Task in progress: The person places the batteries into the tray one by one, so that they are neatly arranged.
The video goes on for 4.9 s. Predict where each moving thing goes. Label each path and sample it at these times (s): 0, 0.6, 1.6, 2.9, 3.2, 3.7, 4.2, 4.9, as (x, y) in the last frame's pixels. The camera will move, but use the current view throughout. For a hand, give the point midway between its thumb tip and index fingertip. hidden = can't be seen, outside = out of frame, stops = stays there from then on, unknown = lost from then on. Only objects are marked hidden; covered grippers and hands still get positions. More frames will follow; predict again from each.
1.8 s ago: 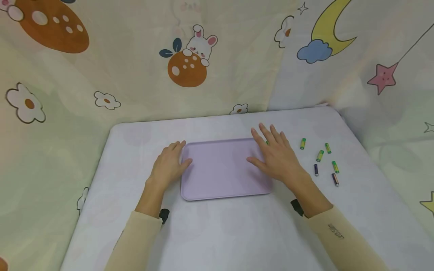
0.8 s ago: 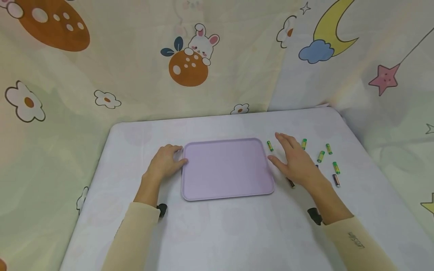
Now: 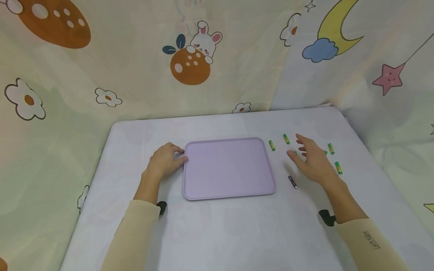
green and yellow AA battery: hidden (295, 158) (295, 158) (295, 156) (290, 152) (279, 150) (260, 153) (229, 158)
right hand: (296, 144) (309, 138) (303, 149) (297, 156) (292, 152) (280, 150) (262, 153) (229, 160)

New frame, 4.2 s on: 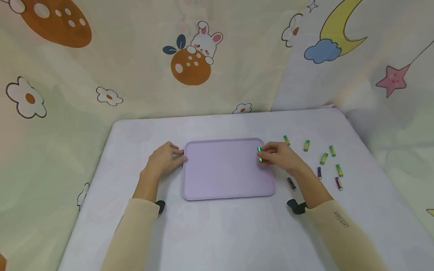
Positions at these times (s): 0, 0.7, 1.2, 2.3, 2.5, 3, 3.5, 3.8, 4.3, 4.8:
green and yellow AA battery: (260, 154) (228, 159) (212, 164) (193, 178) (191, 179) (187, 181) stops
right hand: (261, 154) (229, 161) (213, 166) (194, 179) (191, 181) (186, 182) (198, 183) (214, 177) (228, 173) (241, 172)

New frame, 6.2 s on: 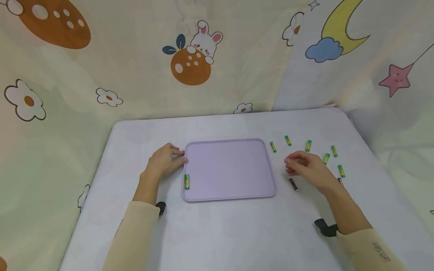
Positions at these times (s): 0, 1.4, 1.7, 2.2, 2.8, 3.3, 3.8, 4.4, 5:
green and yellow AA battery: (308, 145) (308, 145) (308, 145) (308, 145) (306, 146) (306, 147) (304, 148) (291, 146) (263, 146)
right hand: (289, 161) (316, 135) (317, 134) (315, 135) (307, 137) (312, 142) (309, 145) (293, 143) (265, 143)

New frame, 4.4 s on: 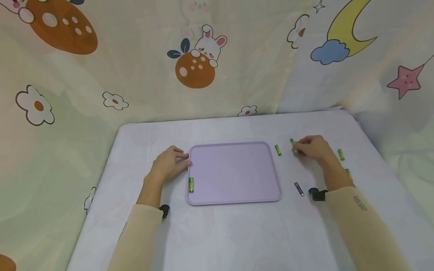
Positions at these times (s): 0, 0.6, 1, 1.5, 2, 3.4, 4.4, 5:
green and yellow AA battery: (296, 149) (268, 149) (250, 157) (227, 171) (212, 178) (196, 184) stops
right hand: (298, 146) (270, 146) (251, 154) (227, 170) (212, 178) (198, 182) (226, 170) (243, 161)

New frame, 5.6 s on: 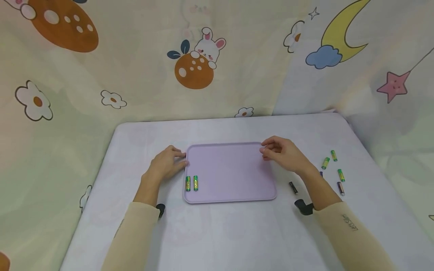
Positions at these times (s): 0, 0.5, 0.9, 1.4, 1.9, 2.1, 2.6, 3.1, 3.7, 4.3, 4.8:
green and yellow AA battery: (325, 163) (325, 163) (325, 163) (325, 163) (325, 163) (325, 163) (325, 163) (323, 163) (320, 162) (294, 157) (267, 157)
right hand: (263, 150) (288, 144) (301, 148) (315, 152) (329, 152) (333, 153) (335, 157) (330, 161) (327, 160) (297, 154) (270, 154)

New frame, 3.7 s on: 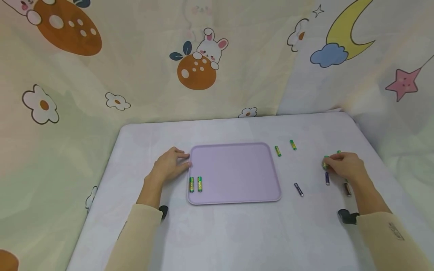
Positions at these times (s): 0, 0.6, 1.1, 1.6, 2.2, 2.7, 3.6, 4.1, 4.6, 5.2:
green and yellow AA battery: (325, 163) (299, 158) (270, 158) (249, 163) (222, 173) (206, 183) (200, 184) stops
right hand: (332, 161) (302, 155) (273, 154) (251, 161) (223, 172) (207, 181) (216, 181) (235, 177) (259, 167) (276, 157)

